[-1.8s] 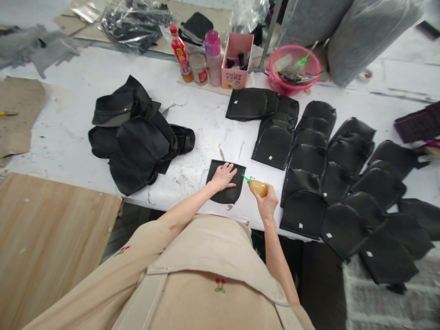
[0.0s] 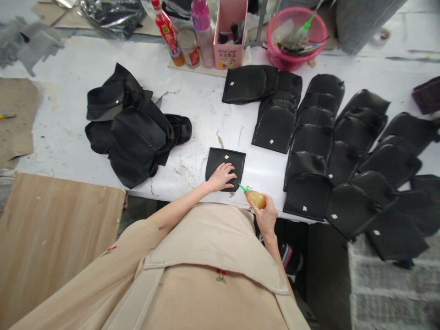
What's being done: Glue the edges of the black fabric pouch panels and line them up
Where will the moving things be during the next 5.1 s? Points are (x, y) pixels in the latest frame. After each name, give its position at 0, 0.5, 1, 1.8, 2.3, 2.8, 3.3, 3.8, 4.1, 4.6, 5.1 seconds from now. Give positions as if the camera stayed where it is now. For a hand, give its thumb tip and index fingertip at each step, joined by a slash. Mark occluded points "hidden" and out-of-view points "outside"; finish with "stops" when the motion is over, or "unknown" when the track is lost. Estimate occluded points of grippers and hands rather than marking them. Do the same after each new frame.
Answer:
glue squeeze bottle with green nozzle: (255, 199) (253, 204) (253, 203) (264, 202) (257, 199) (257, 199) (258, 199) (254, 200) (255, 199) (247, 203) (241, 205)
left hand: (232, 186)/(235, 178) (232, 186)/(235, 178) (231, 184)/(235, 178) (237, 179)/(238, 173) (241, 175)/(240, 168) (235, 179)/(240, 169) (237, 177)/(240, 168) (239, 176)/(241, 165) (233, 182)/(237, 167) stops
right hand: (251, 200)/(259, 195) (249, 206)/(258, 200) (249, 206)/(257, 200) (260, 205)/(270, 200) (254, 201)/(263, 196) (254, 201)/(264, 197) (255, 201)/(265, 196) (251, 202)/(260, 197) (252, 201)/(261, 197) (245, 206)/(253, 200) (237, 209)/(245, 201)

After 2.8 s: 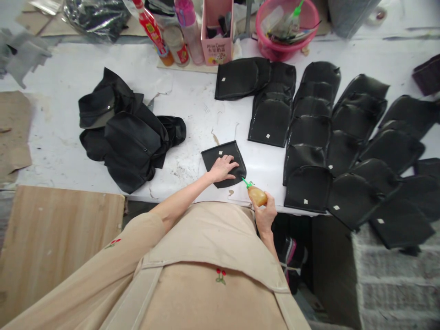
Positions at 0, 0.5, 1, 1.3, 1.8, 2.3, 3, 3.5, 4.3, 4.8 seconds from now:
glue squeeze bottle with green nozzle: (256, 195) (257, 195) (254, 196) (255, 196) (247, 200) (240, 203) (242, 204) (271, 200) (256, 200) (257, 197)
right hand: (253, 198)/(263, 192) (254, 197)/(264, 192) (250, 199)/(260, 193) (251, 198)/(260, 193) (244, 203)/(253, 196) (236, 207)/(245, 198) (239, 206)/(247, 199) (272, 202)/(276, 201) (252, 201)/(262, 196) (254, 200)/(265, 194)

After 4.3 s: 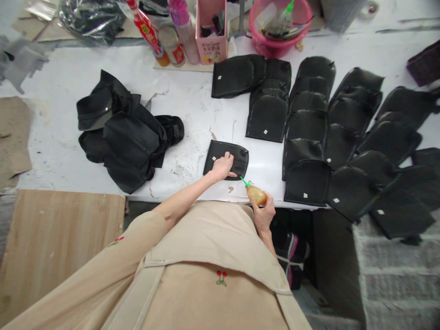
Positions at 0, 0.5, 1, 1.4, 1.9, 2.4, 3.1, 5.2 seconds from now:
glue squeeze bottle with green nozzle: (256, 195) (257, 192) (257, 193) (253, 195) (244, 196) (235, 195) (224, 191) (283, 202)
left hand: (237, 176)/(232, 160) (239, 171)/(233, 158) (239, 171)/(233, 158) (239, 172)/(233, 158) (240, 172)/(234, 158) (234, 172)/(232, 158) (210, 163)/(208, 162) (214, 164)/(216, 151)
right hand: (252, 197)/(262, 192) (254, 195)/(264, 190) (253, 195)/(263, 191) (249, 196)/(260, 191) (240, 197)/(250, 192) (231, 197)/(241, 191) (220, 195)/(229, 188) (290, 203)/(286, 201)

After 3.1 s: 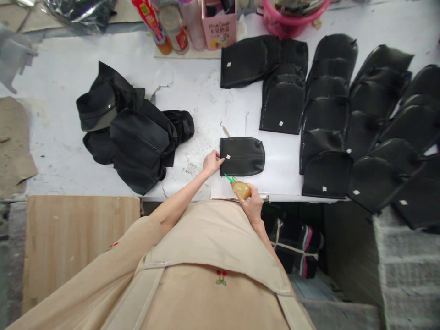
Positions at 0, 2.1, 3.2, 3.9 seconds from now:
glue squeeze bottle with green nozzle: (241, 189) (304, 197) (327, 189) (321, 188)
black fabric pouch panel: (242, 157) (240, 159) (297, 114) (291, 116)
left hand: (222, 159)/(220, 158) (231, 161)/(231, 147) (286, 129)/(283, 115) (287, 134)/(284, 120)
right hand: (238, 193)/(246, 185) (312, 198)/(306, 196) (338, 181)/(332, 174) (330, 189)/(320, 187)

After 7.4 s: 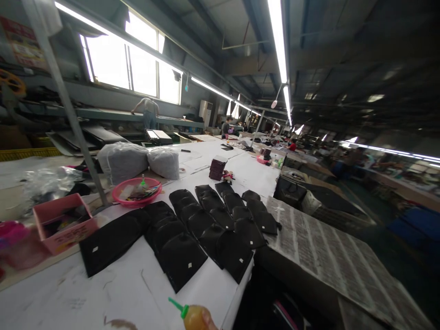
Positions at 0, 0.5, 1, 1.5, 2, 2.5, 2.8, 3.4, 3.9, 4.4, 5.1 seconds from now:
glue squeeze bottle with green nozzle: hidden hidden outside outside outside outside outside outside outside outside (189, 304)

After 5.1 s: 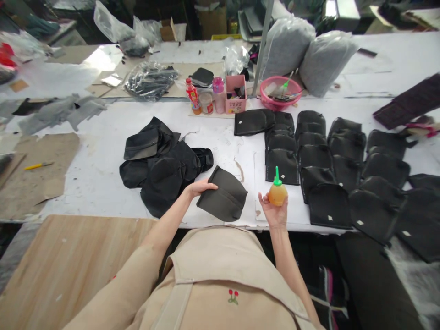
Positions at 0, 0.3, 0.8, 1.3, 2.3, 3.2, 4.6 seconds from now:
glue squeeze bottle with green nozzle: (278, 193) (272, 201) (257, 192) (247, 189) (266, 188) (257, 179) (256, 181)
black fabric pouch panel: (223, 195) (230, 196) (231, 190) stops
left hand: (219, 188)/(221, 186) (228, 185)/(225, 183) (218, 185)/(213, 182) (223, 202)/(220, 203) (239, 190)/(239, 178) stops
right hand: (286, 194)/(276, 193) (281, 201)/(272, 200) (263, 193)/(259, 191) (251, 187)/(247, 185) (267, 187)/(271, 190) (253, 180)/(260, 175) (254, 180)/(258, 176)

